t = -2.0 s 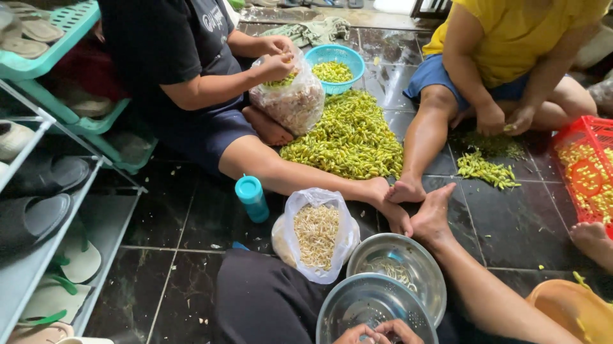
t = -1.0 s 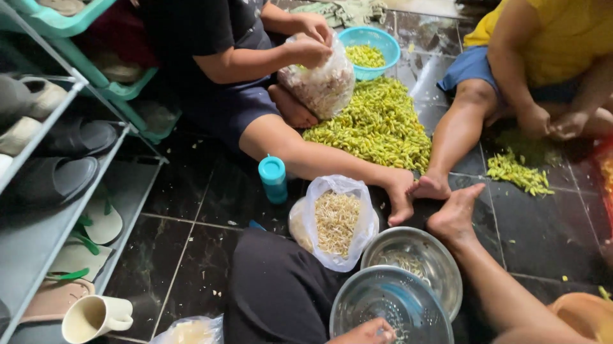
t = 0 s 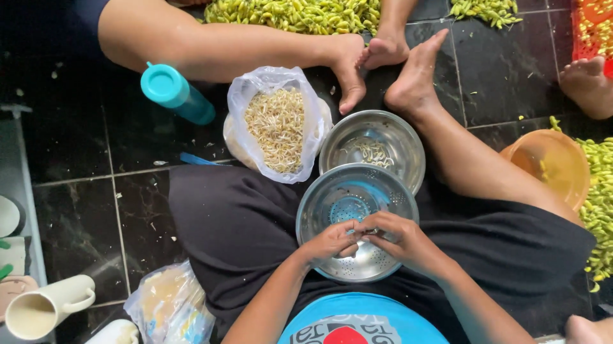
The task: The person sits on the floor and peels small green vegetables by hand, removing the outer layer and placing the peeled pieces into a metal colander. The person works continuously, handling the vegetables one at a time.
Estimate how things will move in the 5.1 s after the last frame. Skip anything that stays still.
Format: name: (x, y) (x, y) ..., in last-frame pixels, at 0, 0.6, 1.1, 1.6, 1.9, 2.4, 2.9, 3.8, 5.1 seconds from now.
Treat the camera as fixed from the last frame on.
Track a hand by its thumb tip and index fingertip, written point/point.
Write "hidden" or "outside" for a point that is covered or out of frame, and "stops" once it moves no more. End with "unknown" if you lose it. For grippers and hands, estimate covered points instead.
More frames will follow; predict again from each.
pinch of bean sprouts: hidden hidden hidden (319, 173) (334, 197) (357, 216) (354, 217) (357, 223) hidden
left hand: (362, 234)/(367, 235) (355, 221)/(360, 215) (354, 219)/(358, 214) (352, 216)/(358, 215) (351, 216)/(357, 214) (350, 218)/(356, 213) (349, 218)/(354, 213) (353, 225)/(355, 225) (353, 227)/(358, 232)
right hand: (365, 237)/(355, 232) (331, 127)/(326, 117) (288, 143)/(288, 140) (326, 175)/(316, 165) (337, 198)/(331, 188) (358, 213)/(354, 211) (354, 213)/(352, 208) (358, 223)/(361, 220) (397, 156)/(394, 147)

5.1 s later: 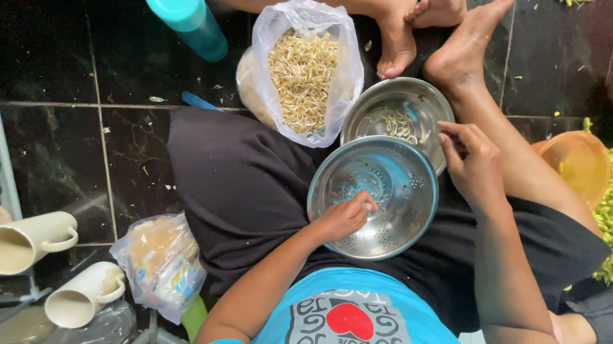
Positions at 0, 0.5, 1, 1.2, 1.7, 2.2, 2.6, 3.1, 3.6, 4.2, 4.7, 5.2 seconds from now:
pinch of bean sprouts: hidden hidden (315, 90) (332, 126) (367, 184) (374, 199) (370, 205) (370, 203) (373, 206) (376, 211) (378, 208) (387, 209)
left hand: (370, 206)/(373, 212) (358, 212)/(364, 210) (357, 214)/(362, 209) (357, 214)/(362, 215) (358, 207)/(361, 208) (361, 209)/(365, 210) (362, 207)/(366, 210) (362, 205)/(366, 207) (366, 208)/(367, 211) (366, 215)/(370, 220) (369, 218)/(372, 222) (366, 211)/(377, 218)
right hand: (442, 137)/(440, 126) (302, 84)/(296, 76) (317, 92)/(316, 87) (345, 127)/(337, 122) (373, 188)/(358, 174) (379, 199)/(376, 193) (378, 210)/(373, 202) (374, 203)/(376, 197) (378, 204)/(379, 200) (381, 210)/(377, 216) (384, 213)/(381, 202) (393, 214)/(391, 205)

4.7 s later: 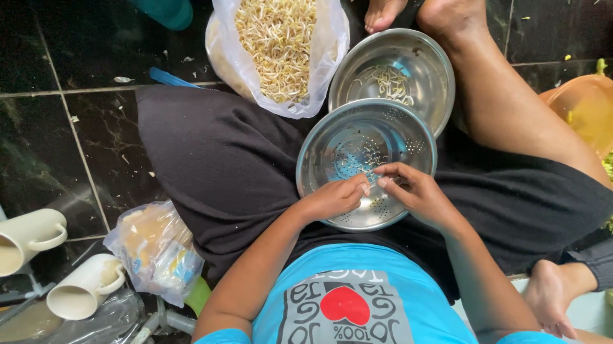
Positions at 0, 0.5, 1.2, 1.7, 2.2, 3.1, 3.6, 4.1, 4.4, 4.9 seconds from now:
pinch of bean sprouts: (373, 179) (382, 180) (393, 168) (372, 179) (368, 179) (364, 182) (366, 184) (375, 170) (373, 173) hidden
right hand: (379, 184)/(375, 172) (387, 184)/(385, 175) (403, 168)/(391, 154) (381, 182)/(372, 172) (378, 184)/(372, 171) (369, 182)/(364, 175) (371, 184)/(370, 180) (379, 170)/(377, 167) (380, 176)/(377, 169) (353, 146)/(354, 138)

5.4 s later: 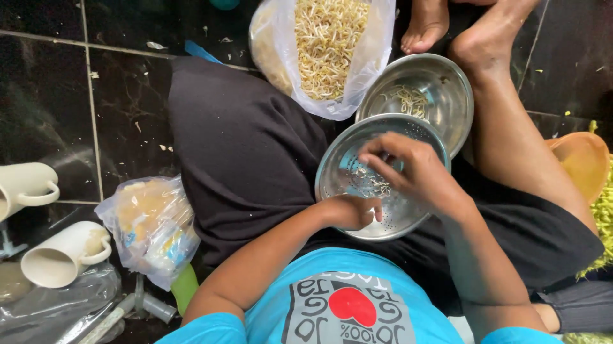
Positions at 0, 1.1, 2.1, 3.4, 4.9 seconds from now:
pinch of bean sprouts: hidden (355, 99) (385, 195) (380, 204) (377, 205)
left hand: (374, 216)/(378, 218) (369, 216)/(371, 220) (379, 200)/(386, 194) (376, 207)/(385, 203) (372, 203)/(374, 208)
right hand: (361, 159)/(360, 157) (357, 98)/(352, 82) (391, 196)/(388, 188) (385, 204)/(383, 199) (382, 204)/(380, 206)

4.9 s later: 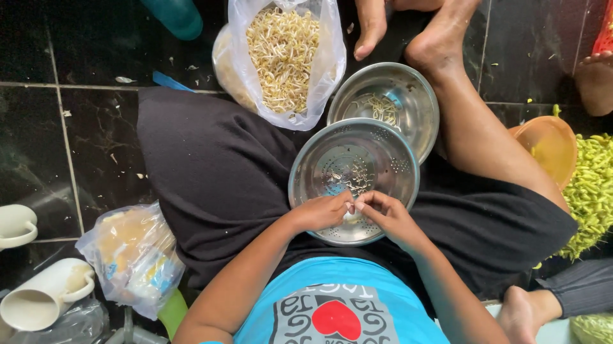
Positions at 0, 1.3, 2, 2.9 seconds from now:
pinch of bean sprouts: (352, 206) (378, 198) (353, 205) (351, 200)
right hand: (356, 206)/(355, 207) (384, 197)/(378, 190) (357, 210)/(357, 202) (354, 207)/(360, 214)

